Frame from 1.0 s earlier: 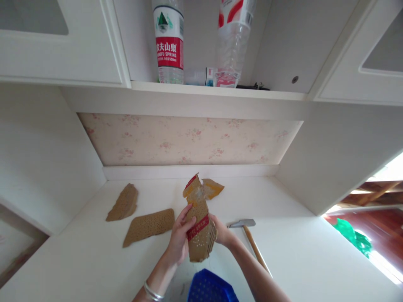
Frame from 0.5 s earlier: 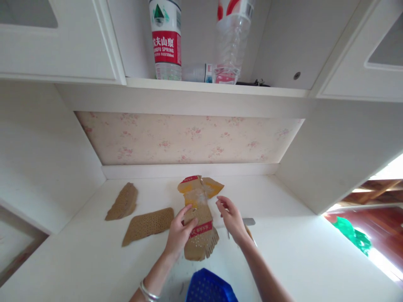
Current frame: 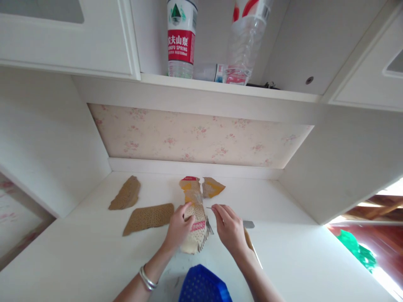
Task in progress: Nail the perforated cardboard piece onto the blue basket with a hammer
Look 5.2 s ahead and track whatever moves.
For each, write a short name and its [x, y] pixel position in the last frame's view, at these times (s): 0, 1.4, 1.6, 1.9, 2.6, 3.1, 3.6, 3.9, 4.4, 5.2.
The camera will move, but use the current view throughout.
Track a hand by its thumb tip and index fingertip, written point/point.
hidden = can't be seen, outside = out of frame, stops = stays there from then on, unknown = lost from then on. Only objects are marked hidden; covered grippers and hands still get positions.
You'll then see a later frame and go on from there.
cardboard piece with red tape: [194, 215] [158, 206] stops
perforated cardboard piece with yellow tape: [213, 187] [221, 188] [217, 187] [202, 267] [208, 276] [205, 284] [206, 283] [206, 283] [206, 282] [214, 276]
blue plastic basket: [204, 288] [204, 288] [204, 267] [204, 246] stops
steel nail: hidden hidden hidden hidden hidden hidden hidden hidden [225, 217] [236, 267]
left hand: [193, 215]/[192, 202] [208, 191]/[208, 192] [197, 199]/[200, 193] [165, 249]/[175, 239] [176, 277]/[187, 260] [167, 284]/[177, 262] outside/[177, 282] [180, 298]/[172, 269] outside outside/[230, 293]
right hand: [215, 210]/[209, 209] [230, 291]/[226, 270] unknown

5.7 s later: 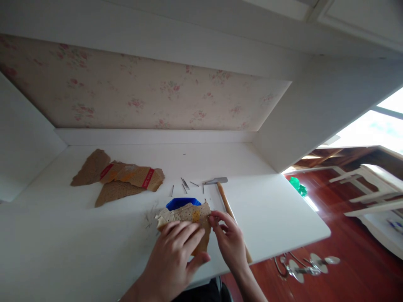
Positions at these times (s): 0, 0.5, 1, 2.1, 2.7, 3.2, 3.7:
perforated cardboard piece with yellow tape: [193, 221] [194, 222] [193, 222] [198, 228] [199, 225] [202, 224] [202, 224]
steel nail: [208, 216] [205, 211] [201, 211] [205, 208] [206, 209] stops
left hand: [211, 260]/[207, 230] [205, 236]/[209, 223] [202, 226]/[206, 221] [203, 209]/[205, 210] [205, 210]/[207, 210] stops
right hand: [213, 218]/[211, 215] [209, 211]/[204, 216] [206, 213]/[201, 219] [215, 210]/[211, 206] [215, 208]/[211, 204] [230, 222]/[232, 215] [236, 220]/[232, 231]

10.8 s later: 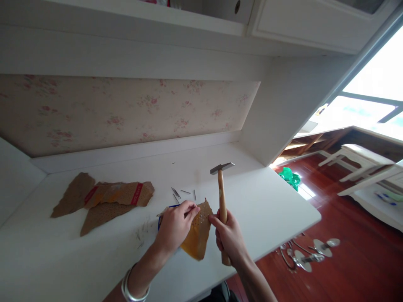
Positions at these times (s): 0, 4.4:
left hand: [198, 208]/[198, 212] [212, 257]/[206, 226]

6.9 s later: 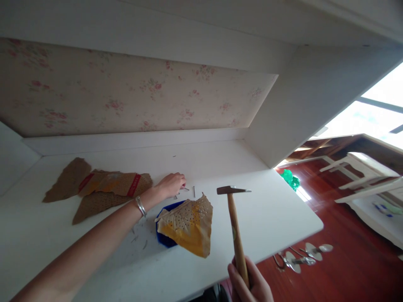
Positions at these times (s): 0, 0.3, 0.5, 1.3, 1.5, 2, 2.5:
perforated cardboard piece with yellow tape: [190, 225] [190, 225] [190, 225] [196, 225] [197, 224] stops
steel nail: [186, 189] [188, 178] [197, 203] [200, 209] stops
left hand: [182, 186]/[182, 190] [182, 182]/[190, 181] [198, 208]/[198, 209] [201, 210]/[202, 211] stops

